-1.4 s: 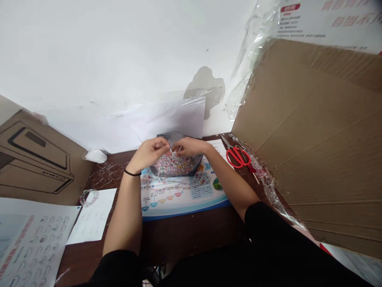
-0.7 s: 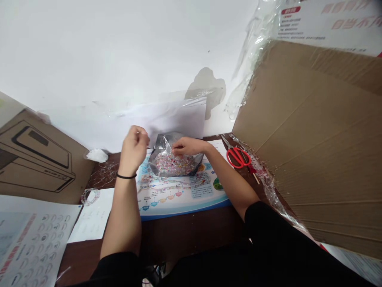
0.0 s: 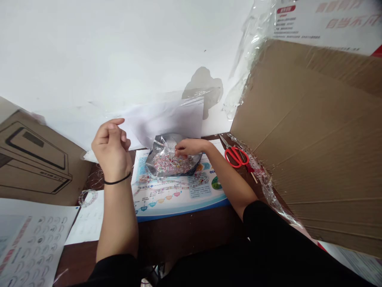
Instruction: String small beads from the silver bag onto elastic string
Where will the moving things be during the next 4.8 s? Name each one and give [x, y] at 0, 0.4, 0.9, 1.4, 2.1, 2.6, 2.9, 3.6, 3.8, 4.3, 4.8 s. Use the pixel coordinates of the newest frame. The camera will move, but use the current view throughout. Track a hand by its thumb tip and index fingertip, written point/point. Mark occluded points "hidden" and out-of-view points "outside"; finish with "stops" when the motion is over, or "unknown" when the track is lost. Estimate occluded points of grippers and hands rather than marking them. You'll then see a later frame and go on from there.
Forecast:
beaded clear elastic string: [152, 146] [146, 160] [149, 149] [146, 148] [149, 189] [166, 195] [171, 186] [170, 195] [168, 198] [171, 200] [164, 194]
left hand: [116, 123]/[124, 122] [101, 120]/[113, 119] [129, 123]/[137, 123] [93, 124]/[100, 126] [116, 165]/[123, 167] [154, 186]/[150, 181] [155, 182]/[153, 181] [150, 182]/[149, 183] [147, 184]/[149, 178] [150, 183]/[149, 178] [147, 187]/[146, 186]
right hand: [176, 155]/[181, 158] [186, 157]/[186, 159] [162, 157]/[165, 162] [169, 150]/[169, 155] [176, 184]/[181, 191] [332, 154]/[315, 155] [214, 166]/[215, 168] [243, 150]/[238, 154] [271, 144]/[264, 148] [304, 155]/[289, 153] [243, 150]/[238, 151]

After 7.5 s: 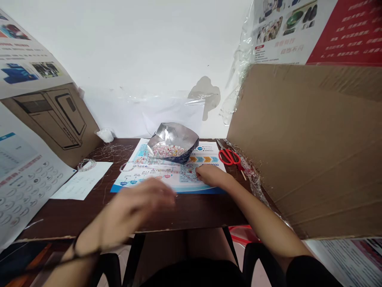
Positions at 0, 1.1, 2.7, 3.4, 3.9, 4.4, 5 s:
beaded clear elastic string: [164, 170] [157, 146] [180, 149] [168, 135] [174, 142] [173, 138] [160, 133]
left hand: [153, 194]/[166, 183] [159, 131]/[157, 132] [178, 145]/[178, 147] [169, 116]/[171, 121] [172, 124]/[173, 132] [176, 120]/[175, 131] [154, 102]/[161, 107]
right hand: [199, 178]/[199, 179] [212, 147]/[211, 148] [173, 121]/[172, 113] [169, 138]/[168, 137] [169, 129]/[168, 118] [174, 124]/[167, 115] [174, 139]/[180, 142]

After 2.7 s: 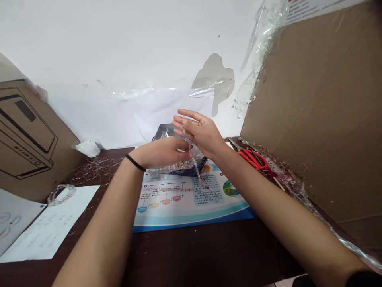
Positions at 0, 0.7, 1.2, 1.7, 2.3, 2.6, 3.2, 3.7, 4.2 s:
beaded clear elastic string: [193, 159] [174, 140] [184, 150] [183, 145] [162, 140] [177, 131] [162, 122] [187, 132] [170, 123]
left hand: [190, 155]/[188, 155] [173, 113]/[176, 120] [178, 124]/[180, 135] [184, 118]/[184, 133] [148, 89]/[160, 99] [168, 114]/[154, 97] [136, 97]/[133, 94] [183, 129]/[187, 129] [162, 99]/[168, 106]
right hand: [180, 119]/[176, 108] [176, 146]/[174, 144] [176, 131]/[171, 115] [182, 123]/[170, 111] [182, 145]/[192, 149] [182, 138]/[188, 142] [190, 152]/[197, 155] [186, 124]/[188, 130] [189, 135]/[191, 138]

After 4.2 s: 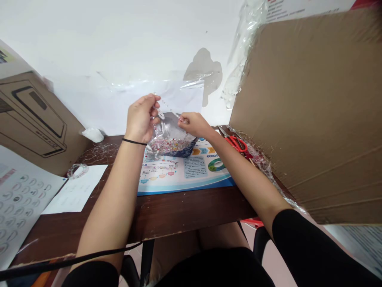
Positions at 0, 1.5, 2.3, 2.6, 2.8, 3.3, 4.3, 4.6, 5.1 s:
beaded clear elastic string: [162, 114] [169, 120] [152, 117] [149, 117] [153, 114] [153, 117] [165, 125] [165, 125] [151, 126]
left hand: [155, 94]/[159, 100] [170, 105]/[172, 115] [144, 90]/[150, 103] [132, 86]/[140, 96] [144, 90]/[151, 100] [150, 95]/[156, 103] [166, 113]/[173, 112] [169, 112]/[174, 111] [151, 101]/[156, 98]
right hand: [179, 123]/[181, 126] [172, 120]/[173, 124] [178, 130]/[182, 135] [180, 130]/[182, 135] [177, 117]/[177, 123] [180, 130]/[180, 132] [178, 131]/[171, 126] [168, 121]/[169, 129] [174, 123]/[176, 129]

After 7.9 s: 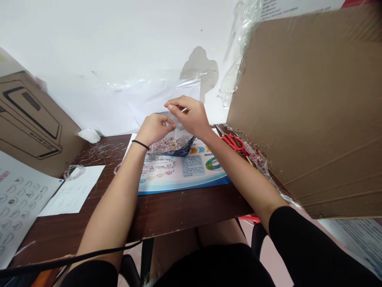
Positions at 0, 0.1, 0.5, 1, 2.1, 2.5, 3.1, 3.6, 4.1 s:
beaded clear elastic string: [175, 128] [173, 123] [164, 122] [162, 125] [161, 125] [161, 126] [145, 146] [145, 137] [159, 127]
left hand: [175, 127]/[174, 129] [173, 122]/[172, 123] [163, 106]/[163, 107] [164, 100]/[163, 104] [166, 111]/[169, 103] [160, 126]/[158, 127] [138, 150]/[136, 151] [144, 137]/[140, 139] [155, 125]/[151, 130]
right hand: [170, 105]/[166, 109] [171, 111]/[170, 115] [171, 117]/[176, 114] [166, 121]/[167, 124] [191, 85]/[191, 98] [197, 93]/[201, 101] [217, 92]/[219, 97] [187, 95]/[189, 102] [170, 131]/[171, 133]

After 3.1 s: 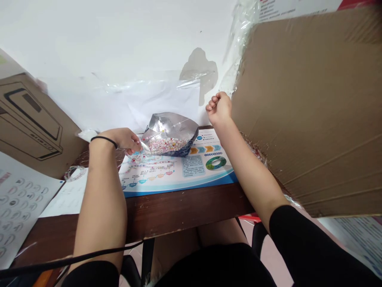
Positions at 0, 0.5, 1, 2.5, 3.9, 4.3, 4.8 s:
beaded clear elastic string: [145, 147] [145, 138] [159, 128] [160, 122] [142, 138] [147, 136] [145, 143]
left hand: [138, 151]/[137, 151] [145, 137]/[140, 140] [155, 126]/[151, 131] [159, 118]/[159, 122] [139, 103]/[140, 105] [154, 115]/[155, 118] [154, 122]/[153, 127]
right hand: [217, 92]/[218, 97] [187, 96]/[189, 102] [170, 132]/[171, 133] [173, 99]/[169, 101] [181, 90]/[174, 94] [176, 98]/[169, 100] [183, 99]/[177, 103]

